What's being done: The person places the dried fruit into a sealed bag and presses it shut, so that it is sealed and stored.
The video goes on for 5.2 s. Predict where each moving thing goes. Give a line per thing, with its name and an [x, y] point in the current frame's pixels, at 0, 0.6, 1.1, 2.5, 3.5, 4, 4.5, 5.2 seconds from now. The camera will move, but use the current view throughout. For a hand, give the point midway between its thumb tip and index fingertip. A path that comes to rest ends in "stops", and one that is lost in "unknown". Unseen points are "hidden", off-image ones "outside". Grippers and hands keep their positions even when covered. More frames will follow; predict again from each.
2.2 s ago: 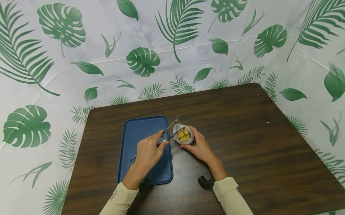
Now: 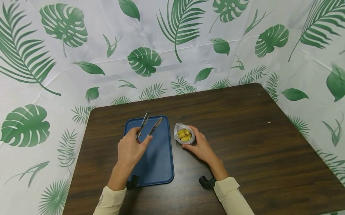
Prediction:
metal tongs: [140, 140] [134, 140] [130, 140] [123, 143] [115, 144] [112, 145] [109, 146] [107, 146]
left hand: [147, 134] [142, 133] [138, 133] [130, 135] [122, 135] [119, 136] [115, 136] [113, 138]

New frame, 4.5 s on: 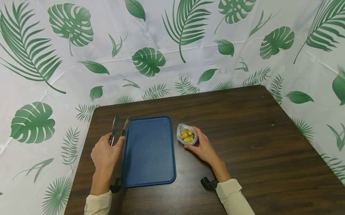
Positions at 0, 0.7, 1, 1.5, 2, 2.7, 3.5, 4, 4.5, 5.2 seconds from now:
metal tongs: [113, 145] [110, 145] [110, 145] [109, 147] [109, 148] [109, 150] [110, 150] [107, 158] stops
left hand: [119, 135] [116, 137] [116, 137] [115, 139] [114, 142] [113, 146] [129, 134] [181, 135] [180, 138] [176, 137]

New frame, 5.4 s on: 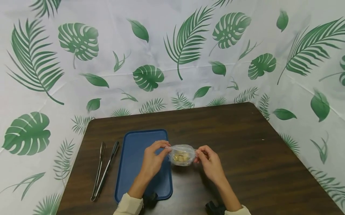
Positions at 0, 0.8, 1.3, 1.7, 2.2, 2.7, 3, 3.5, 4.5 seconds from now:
clear zip bag of yellow dried fruit: [182, 155] [186, 143] [186, 137] [191, 136] [190, 135] [189, 135] [190, 136] [190, 133] [183, 136]
left hand: [173, 149] [174, 134] [174, 127] [180, 126] [181, 121] [181, 118] [182, 117] [183, 117] [173, 121]
right hand: [197, 152] [192, 154] [191, 147] [180, 149] [180, 152] [179, 155] [179, 156] [199, 141] [200, 133]

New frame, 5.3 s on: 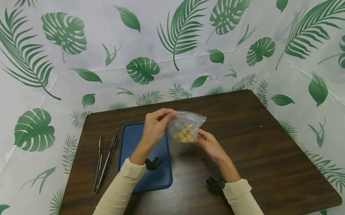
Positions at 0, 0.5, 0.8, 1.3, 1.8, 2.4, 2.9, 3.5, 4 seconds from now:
clear zip bag of yellow dried fruit: [186, 127] [182, 126] [184, 127] [186, 127] [190, 134] [189, 137] [188, 138] [189, 138] [189, 149]
left hand: [177, 114] [171, 110] [172, 111] [175, 111] [185, 120] [181, 122] [179, 122] [181, 130] [184, 140]
right hand: [193, 132] [195, 136] [200, 140] [200, 147] [206, 135] [207, 125] [206, 122] [209, 129] [203, 141]

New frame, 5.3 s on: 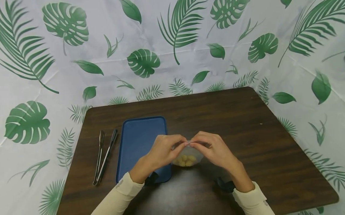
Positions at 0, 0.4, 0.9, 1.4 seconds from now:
clear zip bag of yellow dried fruit: [187, 155] [189, 152] [191, 163] hidden
left hand: [189, 145] [181, 146] [178, 151] unknown
right hand: [192, 146] [199, 147] [206, 150] unknown

